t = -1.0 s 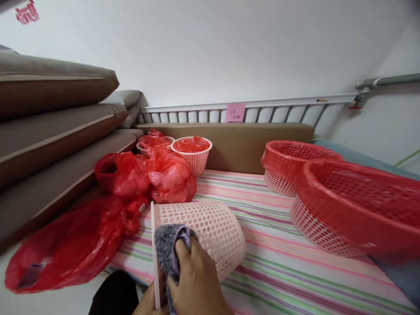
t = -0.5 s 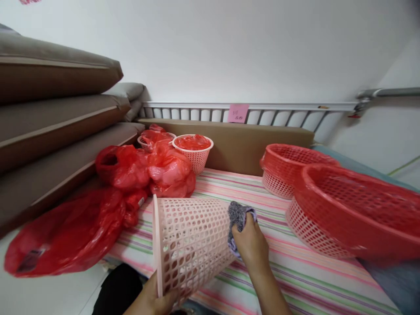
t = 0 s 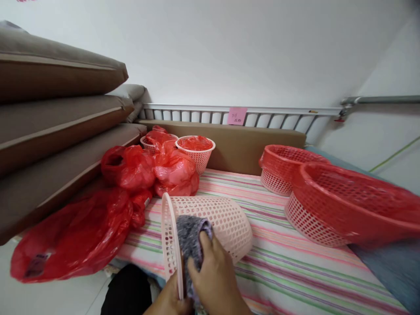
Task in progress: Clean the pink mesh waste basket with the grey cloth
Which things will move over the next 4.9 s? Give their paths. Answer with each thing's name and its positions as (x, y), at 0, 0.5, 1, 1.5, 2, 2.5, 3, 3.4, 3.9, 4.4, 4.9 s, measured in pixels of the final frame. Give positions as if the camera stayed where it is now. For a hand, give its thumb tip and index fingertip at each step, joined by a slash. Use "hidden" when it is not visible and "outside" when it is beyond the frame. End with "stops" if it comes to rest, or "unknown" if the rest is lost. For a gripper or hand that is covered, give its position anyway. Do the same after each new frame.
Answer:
pink mesh waste basket: (203, 236) (198, 249) (187, 264) (186, 260) (195, 260) (192, 263) (197, 262) (195, 262) (196, 260) (192, 260) (194, 265)
grey cloth: (191, 240) (254, 230) (228, 243) (244, 235) (175, 248) (256, 237) (174, 254) (259, 244) (175, 249) (252, 237) (257, 242)
left hand: (203, 298)/(202, 256) (193, 308)/(203, 271) (191, 307)/(191, 243) outside/(191, 255) (189, 292)/(187, 245) (188, 311)/(180, 241) (183, 302)/(183, 246) outside/(185, 254) (190, 314)/(189, 261) outside/(193, 270) (183, 280)/(176, 230)
right hand: (197, 251)/(196, 229) (253, 231)/(260, 223) (225, 245)/(231, 229) (241, 241)/(247, 228) (177, 262)/(180, 235) (258, 240)/(262, 231) (168, 274)/(171, 248) (261, 247)/(266, 237) (177, 265)/(180, 236) (249, 240)/(253, 230) (257, 243)/(262, 235)

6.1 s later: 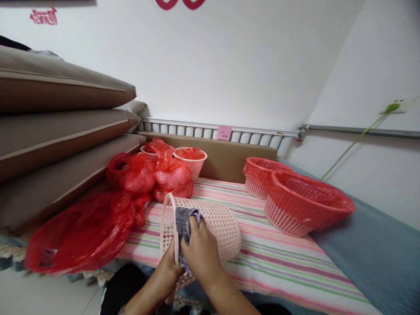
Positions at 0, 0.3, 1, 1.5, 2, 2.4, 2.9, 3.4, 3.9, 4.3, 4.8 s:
grey cloth: (186, 225) (234, 222) (199, 225) (187, 226) (237, 226) (183, 228) (242, 228) (228, 225) (190, 223) (239, 224) (214, 223)
left hand: (193, 259)/(185, 224) (193, 260)/(182, 228) (192, 249)/(182, 218) (191, 256)/(185, 221) (191, 257)/(181, 225) (193, 259)/(184, 224) (193, 256)/(182, 227) (191, 248)/(178, 220) (189, 254)/(180, 223) (192, 244)/(182, 219) (192, 242)/(178, 218)
right hand: (188, 235)/(188, 219) (231, 225)/(234, 217) (201, 229)/(203, 215) (189, 234)/(189, 219) (237, 226)/(241, 220) (182, 239)/(183, 223) (242, 230)/(246, 222) (227, 225)/(231, 216) (192, 231)/(193, 217) (239, 226)/(242, 219) (214, 226)/(217, 214)

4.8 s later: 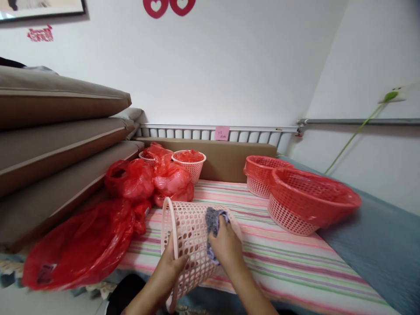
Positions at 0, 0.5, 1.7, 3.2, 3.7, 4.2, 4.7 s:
grey cloth: (215, 227) (213, 223) (187, 227) (182, 229) (243, 227) (242, 228) (187, 234)
left hand: (192, 249)/(177, 223) (191, 256)/(177, 229) (190, 256)/(180, 218) (195, 270)/(193, 236) (198, 274)/(193, 237) (194, 267)/(185, 226) (197, 268)/(190, 234)
right hand: (215, 230)/(218, 217) (215, 231)/(216, 217) (190, 238)/(188, 221) (183, 238)/(183, 221) (242, 228)/(246, 221) (242, 228)/(248, 218) (187, 247)/(187, 227)

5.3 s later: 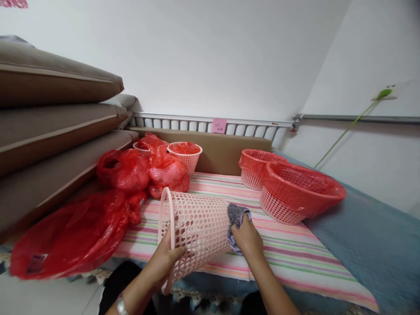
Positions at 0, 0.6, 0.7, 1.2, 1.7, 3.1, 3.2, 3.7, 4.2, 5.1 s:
grey cloth: (237, 220) (179, 224) (180, 226) (238, 220) (179, 223) (182, 218) (177, 219) (230, 214) (217, 215) (234, 217)
left hand: (189, 246)/(175, 215) (192, 251)/(181, 219) (192, 254)/(182, 220) (190, 258)/(179, 224) (189, 262)/(184, 231) (189, 258)/(176, 224) (189, 258)/(177, 225) (191, 257)/(180, 224) (190, 255)/(178, 218) (193, 255)/(181, 223)
right hand: (236, 224)/(239, 217) (179, 231)/(182, 216) (179, 236)/(180, 220) (238, 221)/(242, 215) (179, 232)/(178, 216) (184, 223)/(186, 208) (176, 228)/(177, 213) (232, 216)/(234, 209) (215, 216)/(217, 207) (233, 220)/(236, 213)

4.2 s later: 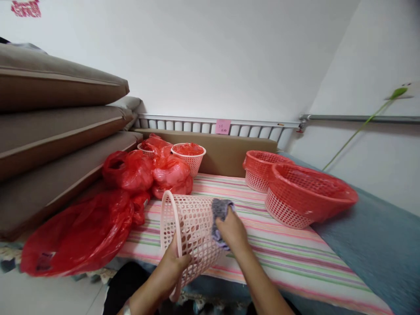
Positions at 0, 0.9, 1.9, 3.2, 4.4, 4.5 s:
grey cloth: (221, 217) (239, 219) (232, 221) (243, 221) (239, 220) (240, 218)
left hand: (194, 257)/(182, 219) (198, 257)/(185, 224) (195, 250)/(182, 217) (200, 257)/(187, 221) (200, 243)/(191, 211) (201, 249)/(189, 215)
right hand: (220, 217)/(221, 209) (238, 222)/(241, 215) (234, 225)/(236, 216) (241, 223)/(244, 217) stops

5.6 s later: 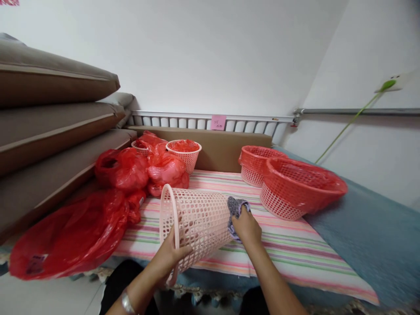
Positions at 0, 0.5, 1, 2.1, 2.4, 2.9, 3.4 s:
pink mesh waste basket: (195, 226) (193, 224) (192, 224) (193, 226) (193, 227) (197, 229) (204, 224)
grey cloth: (237, 212) (194, 217) (227, 208) (180, 221) (205, 213) (232, 213) (185, 223)
left hand: (194, 244)/(180, 214) (193, 246)/(184, 213) (195, 251)/(184, 219) (192, 247)/(180, 216) (190, 253)/(176, 224) (193, 237)/(180, 210) (200, 249)/(191, 225)
right hand: (235, 215)/(238, 210) (194, 220)/(196, 208) (226, 211)/(228, 205) (183, 227)/(184, 213) (209, 221)/(208, 211) (234, 218)/(236, 210) (186, 237)/(184, 223)

